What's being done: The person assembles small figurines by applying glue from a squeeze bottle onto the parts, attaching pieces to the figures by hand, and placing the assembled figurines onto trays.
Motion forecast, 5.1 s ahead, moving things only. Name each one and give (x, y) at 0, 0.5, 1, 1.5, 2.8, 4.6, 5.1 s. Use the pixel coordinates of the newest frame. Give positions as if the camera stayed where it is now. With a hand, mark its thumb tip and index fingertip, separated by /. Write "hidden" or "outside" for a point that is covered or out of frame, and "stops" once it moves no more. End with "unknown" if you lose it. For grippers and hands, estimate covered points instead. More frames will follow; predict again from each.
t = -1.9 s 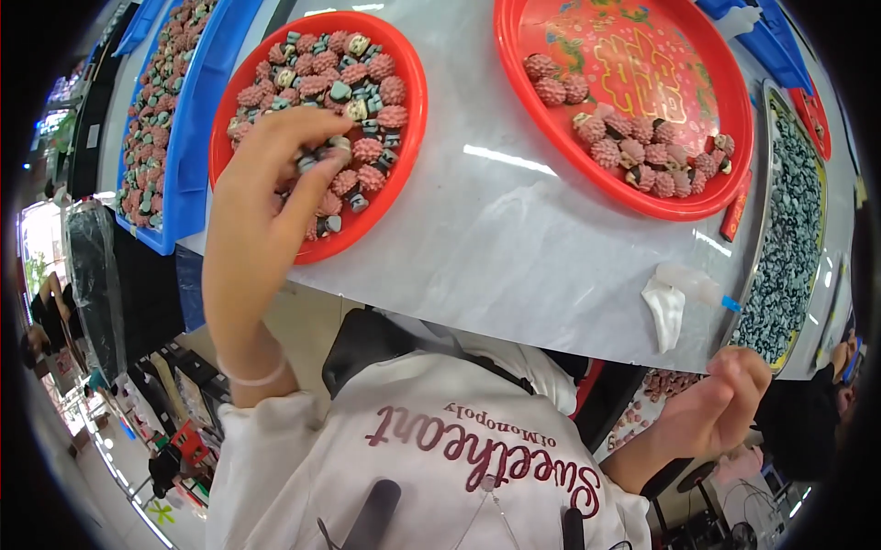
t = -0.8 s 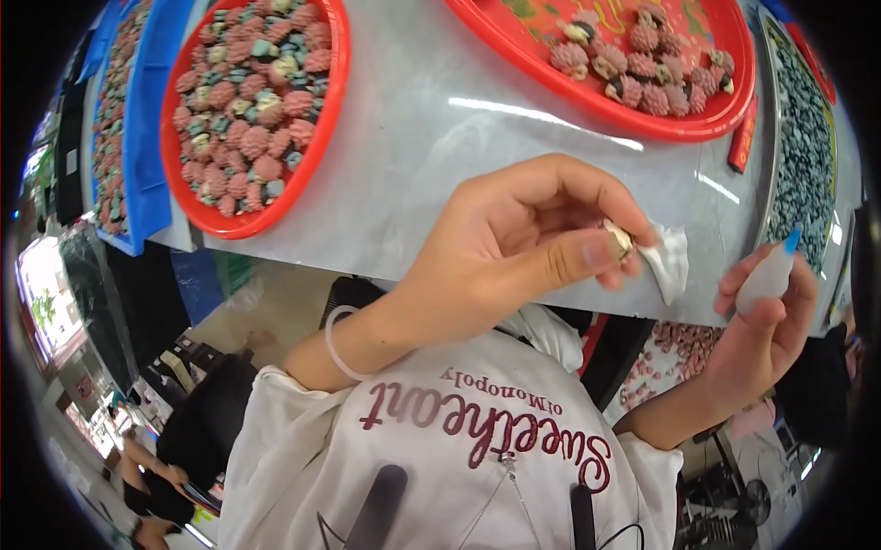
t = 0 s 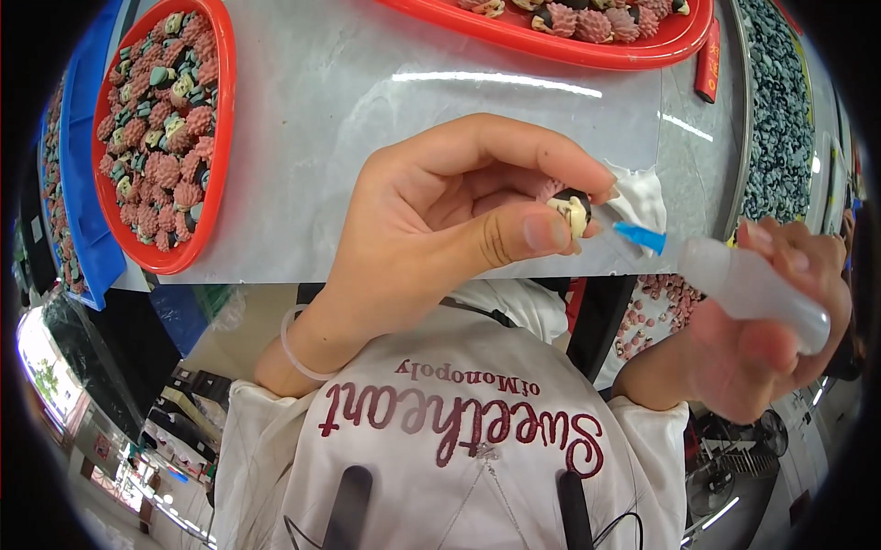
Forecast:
translucent glue bottle with blue nozzle: (747, 286) (769, 223) (699, 169) (709, 175) (709, 175) (709, 175) (731, 194)
pink-haired figurine head: (567, 212) (584, 218) (538, 205) (546, 216) (586, 246) hidden (607, 249)
left hand: (577, 233)/(577, 166) (583, 226)/(582, 176) (539, 216)/(524, 165) (549, 224)/(533, 173) (596, 269)/(578, 179) outside (624, 284)/(628, 219)
right hand: (770, 349)/(787, 230) (765, 252)/(780, 203) (668, 175)/(706, 140) (780, 172)/(783, 155) (658, 281)/(681, 221) (736, 276)/(747, 254) (718, 191)/(737, 148)

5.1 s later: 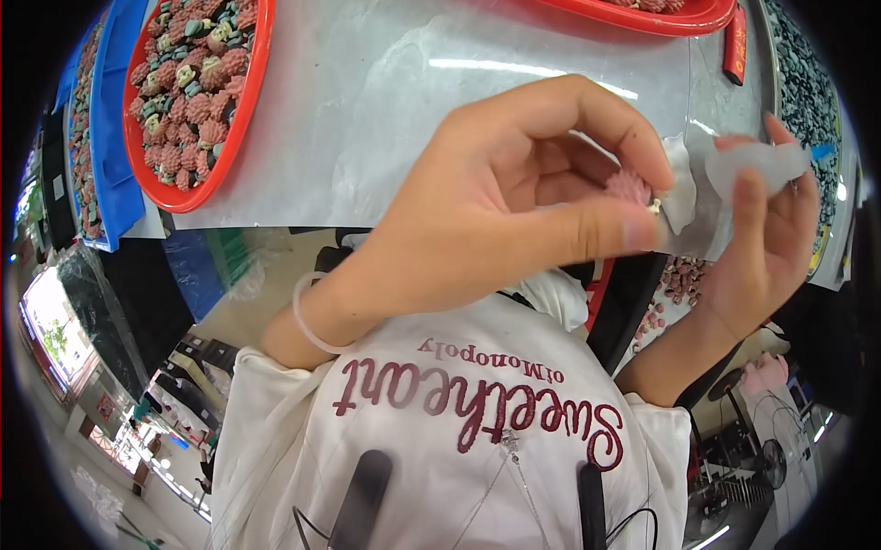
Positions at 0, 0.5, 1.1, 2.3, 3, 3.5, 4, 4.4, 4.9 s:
translucent glue bottle with blue nozzle: (757, 166) (787, 245) (778, 287) (752, 193) stops
pink-haired figurine head: (630, 191) (632, 178) (637, 181) (625, 186) (643, 187) (644, 182) (643, 180) (643, 179) (645, 203)
small blue-grey figurine body: hidden hidden hidden hidden hidden (654, 277) (654, 257) (658, 251) (689, 235)
left hand: (649, 226)/(653, 166) (641, 188)/(637, 140) (654, 199)/(636, 147) (624, 192)/(620, 153) (639, 196)/(645, 153) (653, 210)/(658, 160) unknown
right hand: (745, 164)/(762, 126) (806, 317)/(807, 205) (778, 409)/(824, 276) (796, 168)/(799, 155) (733, 317)/(732, 308) (680, 274)/(656, 262) (668, 272)/(654, 240) (665, 257)/(658, 233) (669, 260)/(717, 230)

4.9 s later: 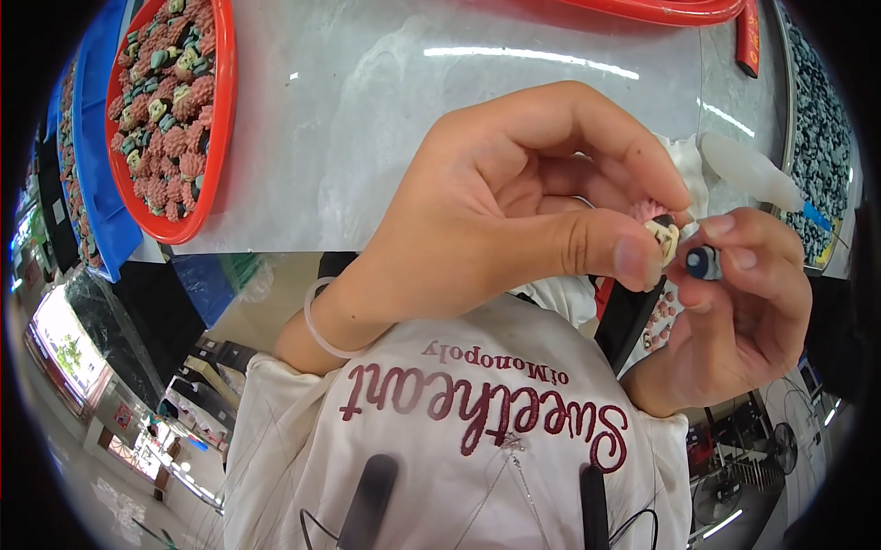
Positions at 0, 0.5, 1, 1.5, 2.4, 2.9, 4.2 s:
small blue-grey figurine body: (703, 263) (689, 267) (686, 256) (572, 215) hidden hidden hidden
left hand: (659, 266)/(644, 172) (661, 282)/(651, 180) (666, 299)/(664, 202) (575, 233)/(591, 168) unknown
right hand: (681, 287)/(734, 260) (669, 280)/(704, 271) (691, 250)/(703, 263) (644, 302)/(676, 245) unknown

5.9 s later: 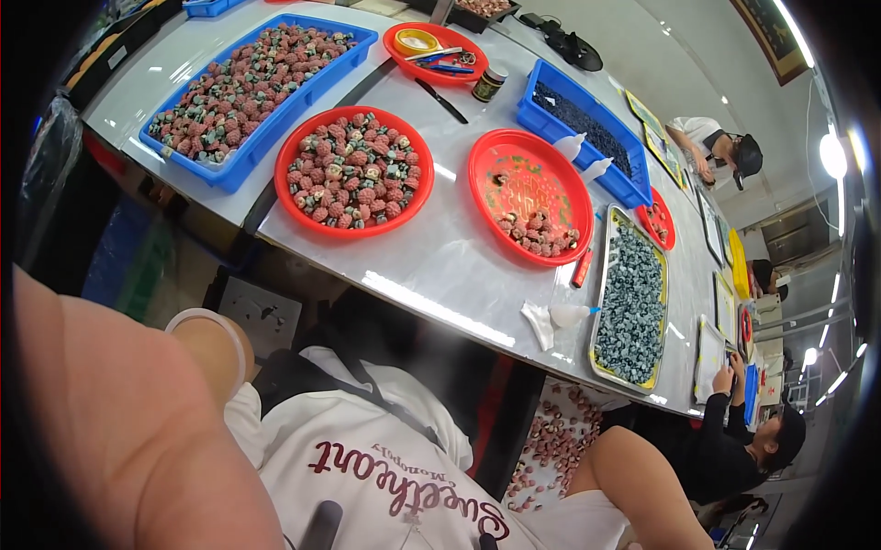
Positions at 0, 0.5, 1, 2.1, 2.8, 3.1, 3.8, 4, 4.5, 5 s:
translucent glue bottle with blue nozzle: (569, 315) (569, 315) (569, 315) (593, 309) (579, 292) (575, 295) (580, 291) (570, 292) (563, 296) (563, 296)
left hand: (141, 438)/(157, 89) (71, 357)/(67, 188) (116, 272)/(200, 38) (520, 307)/(525, 293) (523, 286)/(520, 288) (525, 288)/(522, 290) (516, 293)/(519, 290) (516, 292)/(516, 289) (520, 292)/(518, 290) (525, 291)/(523, 292)

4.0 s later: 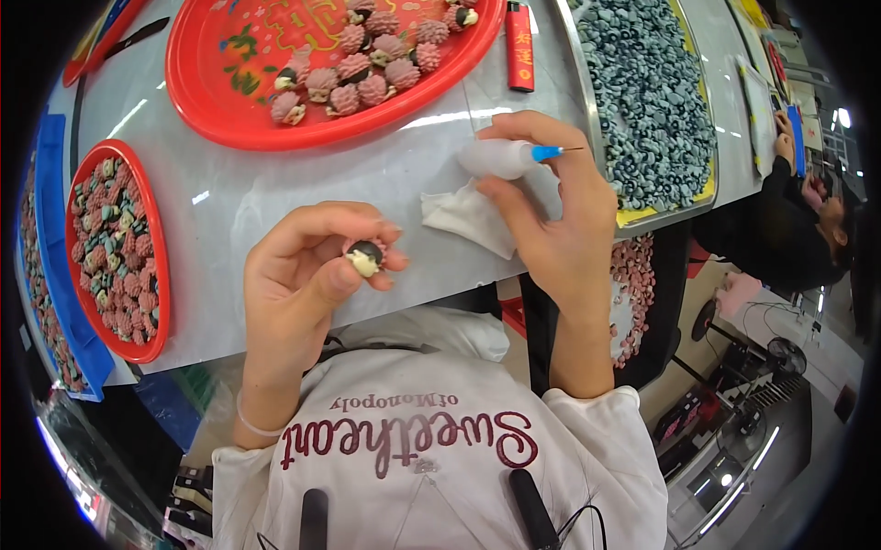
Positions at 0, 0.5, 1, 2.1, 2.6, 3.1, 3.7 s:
pink-haired figurine head: (365, 256) (371, 259) (366, 279) (381, 287) (119, 279) hidden hidden
small blue-grey figurine body: hidden hidden (527, 311) (414, 282) (129, 275) hidden hidden
left hand: (352, 271)/(369, 222) (360, 267)/(374, 224) (351, 291)/(378, 236) (380, 316)/(379, 252) (149, 285)/(125, 239) (100, 279)/(88, 253) (132, 74)/(143, 39)
right hand: (508, 182)/(529, 128) (617, 98)/(614, 81) (547, 349)/(562, 290) (411, 282)/(431, 279) (450, 315)/(466, 239) (436, 267)/(437, 230) (413, 256)/(397, 249)

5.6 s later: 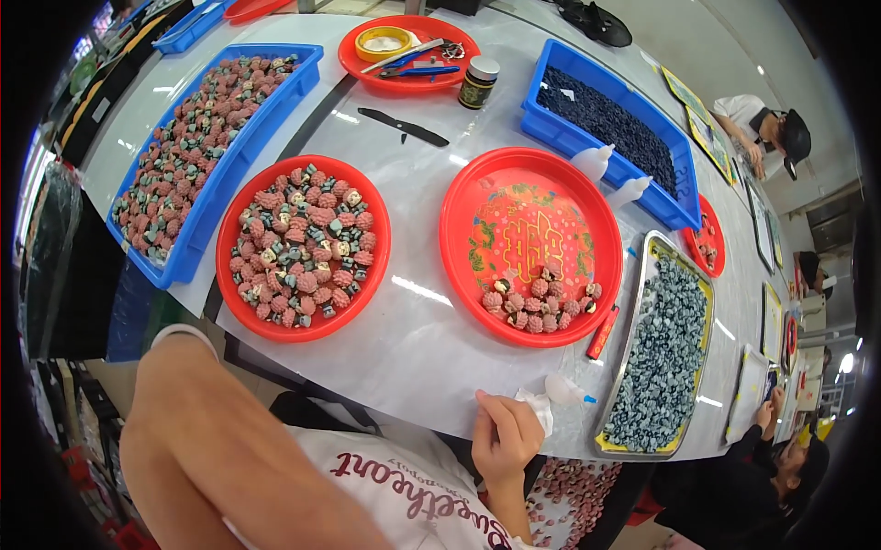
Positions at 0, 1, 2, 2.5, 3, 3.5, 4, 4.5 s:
translucent glue bottle with blue nozzle: (564, 390) (564, 390) (564, 390) (564, 390) (564, 390) (560, 396) (584, 404) (567, 422)
pink-haired figurine head: hidden hidden hidden hidden hidden (488, 429) (489, 412) (488, 407)
left hand: outside outside outside (481, 280)/(509, 257) (524, 285)/(534, 274) (493, 445)/(507, 430) (491, 414)/(500, 401) (487, 407)/(495, 387)
right hand: (489, 411)/(488, 396) (485, 414)/(482, 396) (488, 406)/(485, 395) (488, 410)/(485, 398) (518, 439)/(518, 435) (571, 410)/(601, 389) (597, 409)/(608, 385) (602, 450)/(606, 409)

